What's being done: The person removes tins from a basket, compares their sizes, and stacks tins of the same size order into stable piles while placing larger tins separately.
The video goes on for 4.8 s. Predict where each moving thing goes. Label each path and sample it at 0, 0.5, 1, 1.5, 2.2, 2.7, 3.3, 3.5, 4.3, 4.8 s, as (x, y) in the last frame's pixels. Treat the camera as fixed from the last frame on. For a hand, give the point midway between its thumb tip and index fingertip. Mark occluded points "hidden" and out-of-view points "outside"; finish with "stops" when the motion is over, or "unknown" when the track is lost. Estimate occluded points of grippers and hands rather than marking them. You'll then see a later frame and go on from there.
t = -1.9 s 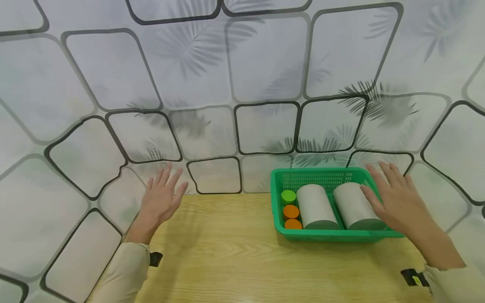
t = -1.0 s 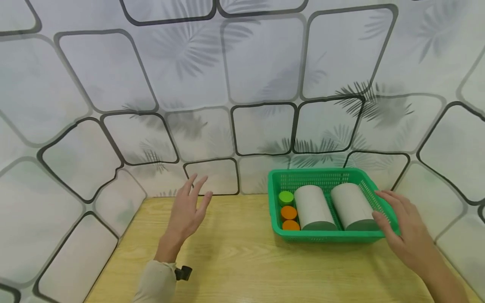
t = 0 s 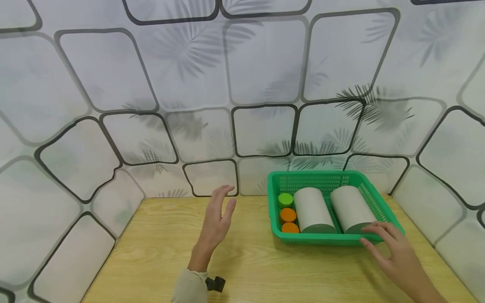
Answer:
small orange tin: (288, 216) (288, 216) (288, 216) (288, 216) (288, 216) (294, 215) hidden hidden hidden (299, 206)
left hand: (235, 193) (251, 196) (273, 205) (296, 214) (298, 211) (298, 212) (299, 215) (298, 217) (298, 213) (303, 206)

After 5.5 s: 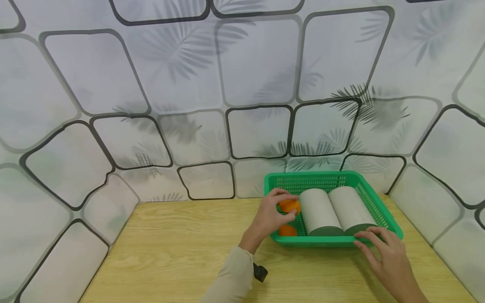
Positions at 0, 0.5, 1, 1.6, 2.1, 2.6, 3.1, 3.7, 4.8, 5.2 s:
small orange tin: (290, 206) (282, 204) (269, 203) (242, 204) (232, 207) (232, 212) (230, 213) (227, 215) stops
left hand: (297, 205) (289, 204) (273, 203) (244, 203) (234, 205) (234, 211) (232, 212) (228, 214) (227, 204) (242, 203)

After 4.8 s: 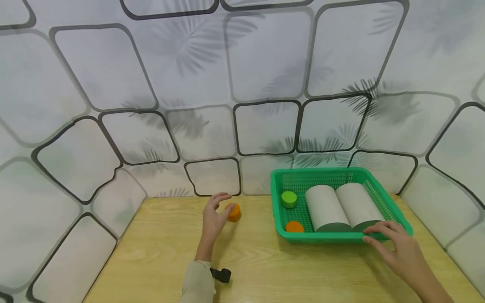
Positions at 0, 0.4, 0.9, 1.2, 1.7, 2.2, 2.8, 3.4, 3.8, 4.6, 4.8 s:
small orange tin: (295, 227) (295, 227) (295, 227) (295, 227) (295, 227) (295, 227) (295, 227) (302, 227) (301, 227) (301, 223) (302, 219)
left hand: (233, 201) (249, 200) (275, 204) (289, 209) (300, 218) (305, 221) (307, 226) (304, 225) (303, 225) (302, 223) (302, 221)

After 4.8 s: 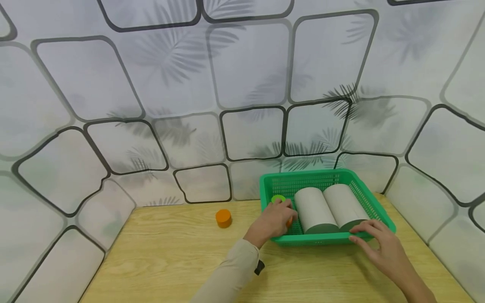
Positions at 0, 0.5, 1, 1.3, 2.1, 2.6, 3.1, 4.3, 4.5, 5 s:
small orange tin: (290, 221) (290, 215) (287, 216) (283, 214) (269, 214) (260, 211) (252, 210) (223, 203) (222, 203) (220, 206)
left hand: (291, 223) (292, 216) (291, 217) (289, 214) (274, 214) (265, 210) (257, 210) (227, 203) (224, 203) (222, 206)

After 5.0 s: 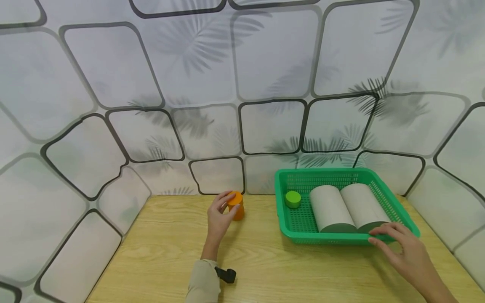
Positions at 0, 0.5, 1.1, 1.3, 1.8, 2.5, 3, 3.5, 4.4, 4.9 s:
left hand: (237, 200) (237, 202) (237, 204) (237, 204) (237, 202) (236, 196) (249, 193) (277, 189) (308, 191) (307, 193)

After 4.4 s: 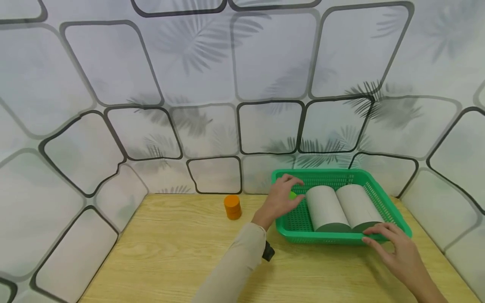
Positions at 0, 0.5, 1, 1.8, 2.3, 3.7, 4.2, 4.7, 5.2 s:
small green tin: (293, 196) (293, 196) (293, 196) (296, 198) (299, 200) (288, 191) (276, 195) (263, 194) (248, 189)
left hand: (304, 191) (304, 193) (301, 199) (296, 200) (297, 199) (291, 194) (278, 197) (263, 196) (247, 192)

